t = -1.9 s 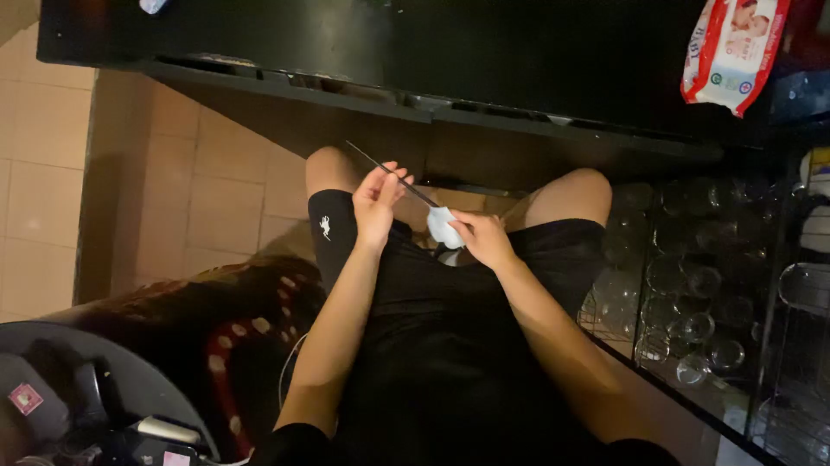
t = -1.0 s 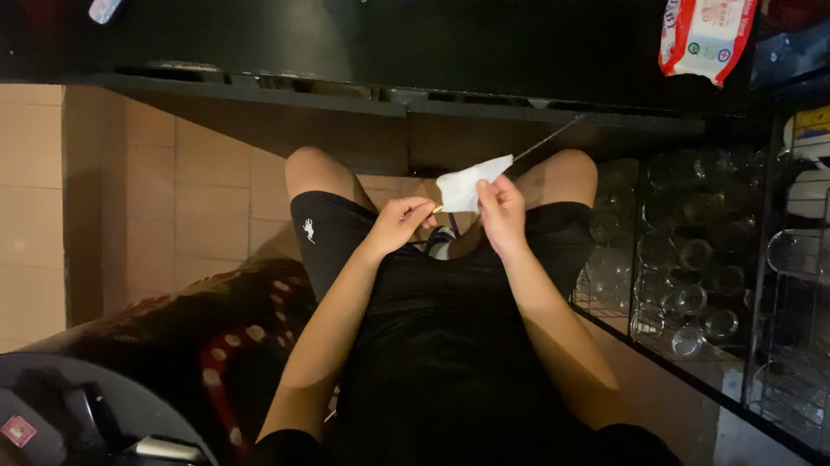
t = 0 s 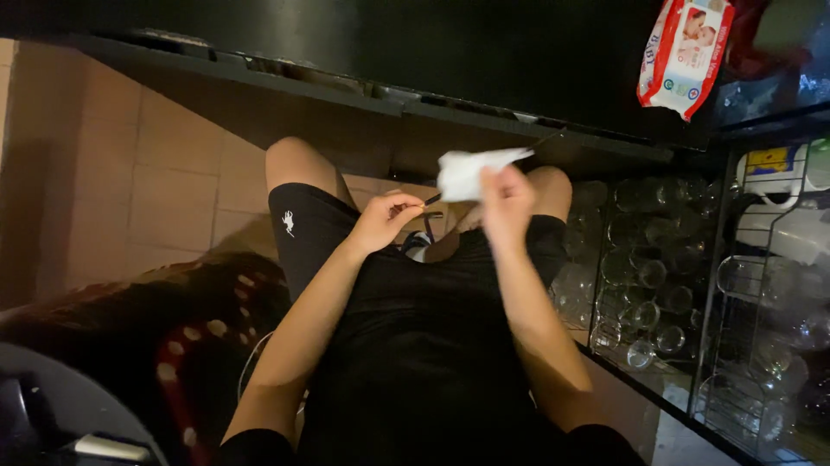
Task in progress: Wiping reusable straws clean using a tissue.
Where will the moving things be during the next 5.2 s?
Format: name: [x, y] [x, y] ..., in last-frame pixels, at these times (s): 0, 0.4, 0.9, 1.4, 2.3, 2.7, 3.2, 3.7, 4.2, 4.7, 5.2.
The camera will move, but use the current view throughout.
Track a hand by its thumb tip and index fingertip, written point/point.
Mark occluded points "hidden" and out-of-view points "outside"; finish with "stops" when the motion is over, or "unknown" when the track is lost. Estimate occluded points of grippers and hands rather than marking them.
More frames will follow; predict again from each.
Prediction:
white wet wipe: [472, 172] [523, 159] [543, 170] [492, 172] [502, 168] [500, 180] [496, 169] [511, 140] [425, 201] [414, 223] [425, 225]
black gold-tipped straw: [493, 167] [488, 183] [485, 191] [475, 193] [476, 195] [479, 197] [480, 194] [467, 187] [428, 201] [390, 191] [369, 185]
left hand: [419, 210]/[422, 207] [406, 197]/[415, 198] [399, 191]/[410, 191] [400, 194]/[413, 193] [420, 222]/[421, 217] [419, 227]/[420, 220] [419, 221]/[422, 216] [422, 228]/[417, 221] [413, 221]/[418, 219] [376, 176]/[382, 157] [340, 167]/[338, 161]
right hand: [486, 171]/[486, 187] [552, 161]/[540, 172] [569, 179]/[556, 172] [508, 187]/[501, 188] [506, 183]/[502, 176] [512, 187]/[512, 196] [499, 190]/[491, 196] [516, 147]/[509, 149] [436, 206]/[435, 204] [424, 224]/[423, 215] [432, 222]/[431, 211]

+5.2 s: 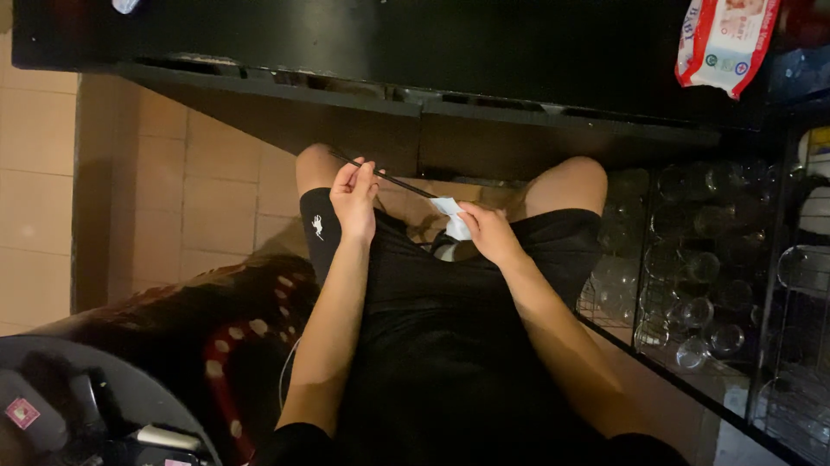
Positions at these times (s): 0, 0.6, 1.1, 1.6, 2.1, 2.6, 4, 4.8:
white wet wipe: [453, 217] [446, 223] [444, 215] [485, 182] [569, 163] [492, 174] [505, 174] [497, 182]
black gold-tipped straw: [394, 181] [399, 179] [442, 194] [518, 174] [517, 187] [517, 177] [524, 174] [526, 178]
left hand: [366, 166]/[364, 160] [374, 166]/[375, 151] [432, 195]/[433, 178] [445, 210]/[451, 211] [445, 213]/[445, 207] [441, 209]/[447, 203] [444, 210]/[448, 204] [442, 208]/[448, 211]
right hand: [459, 214]/[458, 204] [451, 217]/[450, 207] [447, 214]/[448, 203] [505, 182]/[499, 172] [583, 165]/[577, 153] [514, 177]/[518, 194] [500, 182]/[499, 193] [485, 193]/[488, 209]

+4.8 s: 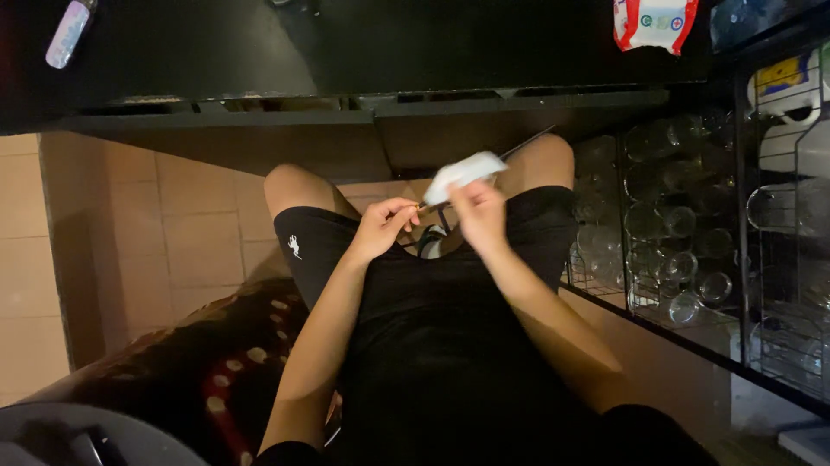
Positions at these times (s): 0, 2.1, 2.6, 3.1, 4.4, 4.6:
white wet wipe: [462, 175] [468, 182] [464, 180] [477, 159] [496, 158] [530, 149]
black gold-tipped straw: [484, 168] outside stops
black gold-tipped straw: hidden hidden [429, 36] [480, 165] [483, 173] [489, 179]
right hand: [452, 188]/[458, 203] [490, 173]/[468, 171] [490, 172]/[459, 165] [494, 162]/[475, 155] [487, 169]/[484, 167] [530, 150]/[525, 145]

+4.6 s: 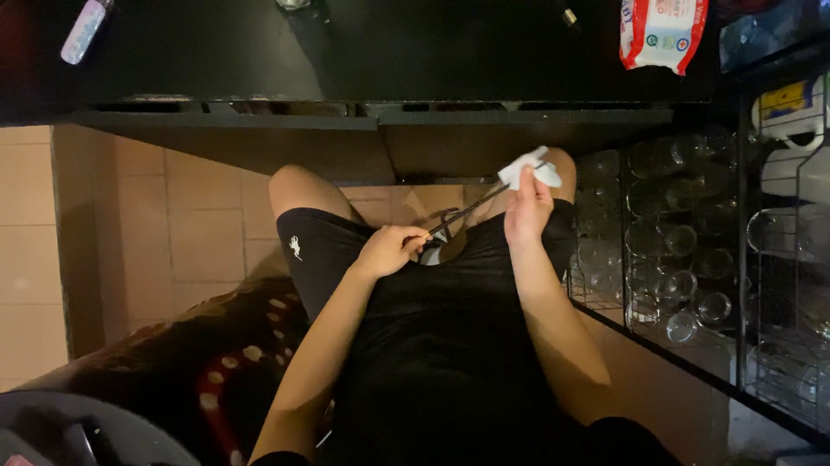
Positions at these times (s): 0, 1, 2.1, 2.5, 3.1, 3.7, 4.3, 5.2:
white wet wipe: [529, 170] [538, 149] [457, 167] [436, 183] [513, 172] [426, 200] [451, 164] [478, 131]
black gold-tipped straw: [486, 198] [483, 188] [448, 178] [438, 184] [475, 192] [436, 193] [453, 172] [456, 174]
left hand: [424, 240]/[431, 237] [418, 231]/[419, 228] [423, 225]/[425, 218] [423, 223]/[421, 219] [421, 223]/[426, 219] [424, 230]/[417, 224] [414, 217]/[414, 212] [413, 218]/[418, 212]
right hand: [529, 171]/[524, 165] [532, 153]/[523, 155] [440, 189]/[442, 186] [431, 197]/[431, 192] [489, 179]/[495, 171] [424, 215]/[423, 210] [438, 187]/[438, 182] [473, 147]/[475, 137]

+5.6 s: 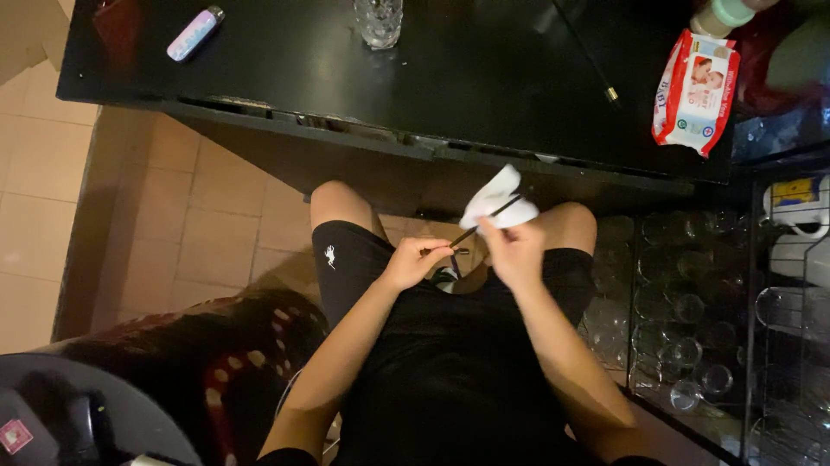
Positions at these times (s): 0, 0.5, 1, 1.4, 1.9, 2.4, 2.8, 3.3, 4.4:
white wet wipe: [498, 202] [458, 239] [458, 243] [457, 247] [451, 248] [463, 237] [458, 254] [464, 236] [518, 219]
black gold-tipped straw: [488, 219] [437, 232] [419, 232] [428, 232] [399, 221] [436, 232] [417, 222] [475, 233] [515, 220]
left hand: [449, 251]/[452, 248] [426, 232]/[429, 217] [405, 225]/[404, 223] [408, 219]/[412, 213] [391, 210]/[389, 214] [434, 231]/[435, 227] [402, 212]/[407, 201] [454, 245]/[453, 224] [452, 253]/[457, 251]
right hand: [483, 221]/[482, 216] [453, 254]/[452, 249] [453, 256]/[455, 253] [454, 258]/[454, 254] [453, 257]/[454, 254] [457, 252]/[458, 248] [454, 258]/[456, 253] [466, 243]/[464, 242] [515, 227]/[511, 228]

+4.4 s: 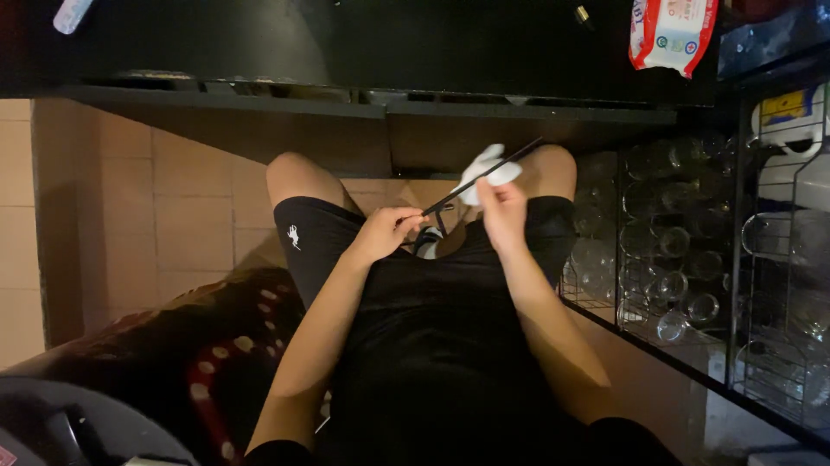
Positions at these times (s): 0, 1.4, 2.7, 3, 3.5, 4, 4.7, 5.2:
white wet wipe: [486, 173] [439, 195] [511, 128] [453, 176] [501, 134] [428, 205] [429, 209] [425, 212]
black gold-tipped straw: [481, 176] [475, 157] [476, 175] [462, 168] [470, 179] [439, 188] [388, 195] [382, 192]
left hand: [416, 219]/[423, 216] [422, 221]/[422, 216] [425, 223]/[428, 224] [423, 222]/[427, 225] [429, 231]/[426, 226] [423, 224]/[424, 219] [366, 183]/[369, 174] [359, 181]/[355, 168]
right hand: [484, 182]/[480, 184] [437, 200]/[436, 197] [508, 139]/[502, 133] [446, 192]/[447, 193] [486, 149]/[482, 145] [427, 212]/[429, 212] [426, 224]/[425, 219] [428, 220]/[428, 217]

